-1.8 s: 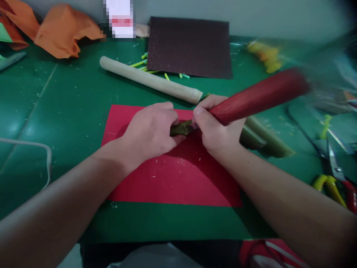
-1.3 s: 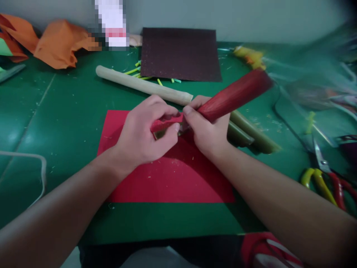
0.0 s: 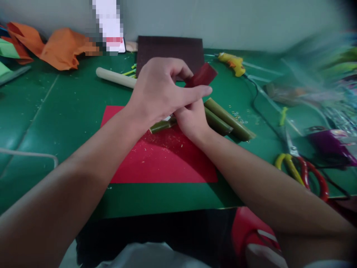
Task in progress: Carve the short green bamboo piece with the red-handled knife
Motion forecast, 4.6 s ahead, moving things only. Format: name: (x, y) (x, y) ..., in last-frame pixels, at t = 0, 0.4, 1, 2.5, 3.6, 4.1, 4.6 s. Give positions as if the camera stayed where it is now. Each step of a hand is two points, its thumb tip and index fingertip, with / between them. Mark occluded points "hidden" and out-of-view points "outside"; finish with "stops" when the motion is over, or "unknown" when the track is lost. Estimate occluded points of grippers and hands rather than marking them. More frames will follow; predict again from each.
red-handled carving knife: (196, 82) (149, 62) (135, 86) (141, 80) (140, 83) (140, 81) (144, 84)
left hand: (210, 88)/(193, 87) (176, 43)/(172, 67) (144, 66)/(141, 77) (159, 64)/(152, 95) (148, 33)/(144, 80) (159, 41)/(146, 83) (163, 44)/(147, 87)
right hand: (165, 98)/(173, 105) (161, 95)/(167, 101) (176, 126)/(178, 119) (155, 129)/(159, 127) stops

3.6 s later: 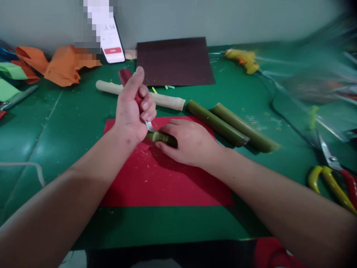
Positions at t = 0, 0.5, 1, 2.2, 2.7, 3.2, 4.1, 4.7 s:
red-handled carving knife: (137, 98) (137, 97) (140, 99) (145, 99) (142, 97) (141, 98) (135, 96) (135, 98)
left hand: (141, 45)/(141, 94) (153, 53)/(144, 97) (157, 56)/(145, 101) (165, 64)/(152, 103) (160, 59)/(150, 102) (153, 59)/(148, 100) (134, 63)/(141, 98) (153, 66)/(144, 102)

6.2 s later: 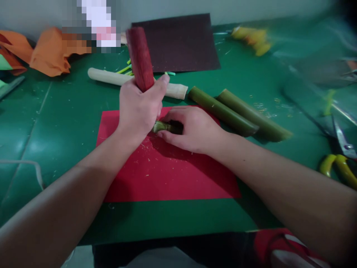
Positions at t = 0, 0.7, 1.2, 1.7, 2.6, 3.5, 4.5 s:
red-handled carving knife: (145, 78) (144, 78) (140, 79) (141, 80) (143, 79) (151, 86) (144, 80)
left hand: (169, 62)/(157, 96) (171, 60)/(155, 99) (167, 64)/(153, 100) (165, 64)/(154, 98) (179, 76)/(168, 99) (186, 72)/(163, 101) (184, 78)/(163, 99)
right hand: (159, 132)/(165, 129) (159, 132)/(165, 129) (160, 131)/(165, 129) (161, 132)/(166, 130) (167, 138)/(170, 133) (167, 135)/(174, 135) (168, 135)/(175, 134)

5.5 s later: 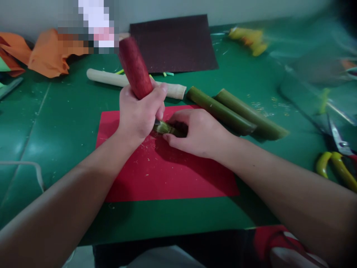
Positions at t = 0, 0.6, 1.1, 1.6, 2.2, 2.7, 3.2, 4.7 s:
left hand: (175, 78)/(157, 96) (172, 75)/(158, 96) (170, 74)/(157, 92) (176, 79)/(157, 103) (170, 82)/(158, 101) (165, 80)/(157, 96) (164, 77)/(156, 96) (165, 76)/(156, 96)

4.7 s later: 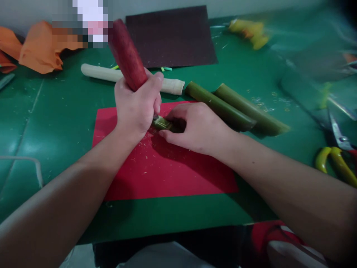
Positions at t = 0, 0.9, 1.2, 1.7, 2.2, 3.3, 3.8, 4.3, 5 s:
red-handled carving knife: (135, 71) (137, 72) (144, 71) (141, 69) (139, 68) (142, 70) (139, 70) stops
left hand: (162, 69)/(152, 91) (163, 69)/(153, 91) (164, 74)/(153, 94) (166, 71)/(158, 95) (166, 70)/(158, 93) (166, 77)/(156, 98) (165, 73)/(155, 92) (166, 70)/(152, 88) (165, 72)/(156, 92)

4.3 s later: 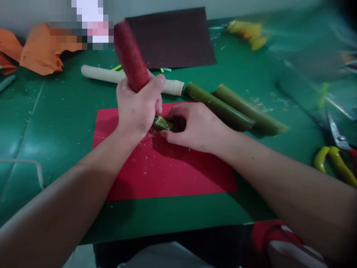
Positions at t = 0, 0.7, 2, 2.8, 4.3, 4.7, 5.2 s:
red-handled carving knife: (137, 71) (139, 73) (136, 73) (132, 73) (145, 72) (175, 64) (224, 87)
left hand: (166, 71)/(153, 89) (165, 73)/(156, 93) (162, 71)/(154, 91) (159, 68)/(152, 91) (169, 39)/(175, 78) (153, 30)/(176, 84) (161, 131)/(156, 123)
right hand: (165, 132)/(171, 129) (165, 133)/(171, 129) (166, 132)/(171, 129) (167, 131)/(170, 127) (161, 109)/(157, 94) (173, 98)/(168, 88) (180, 93)/(184, 93)

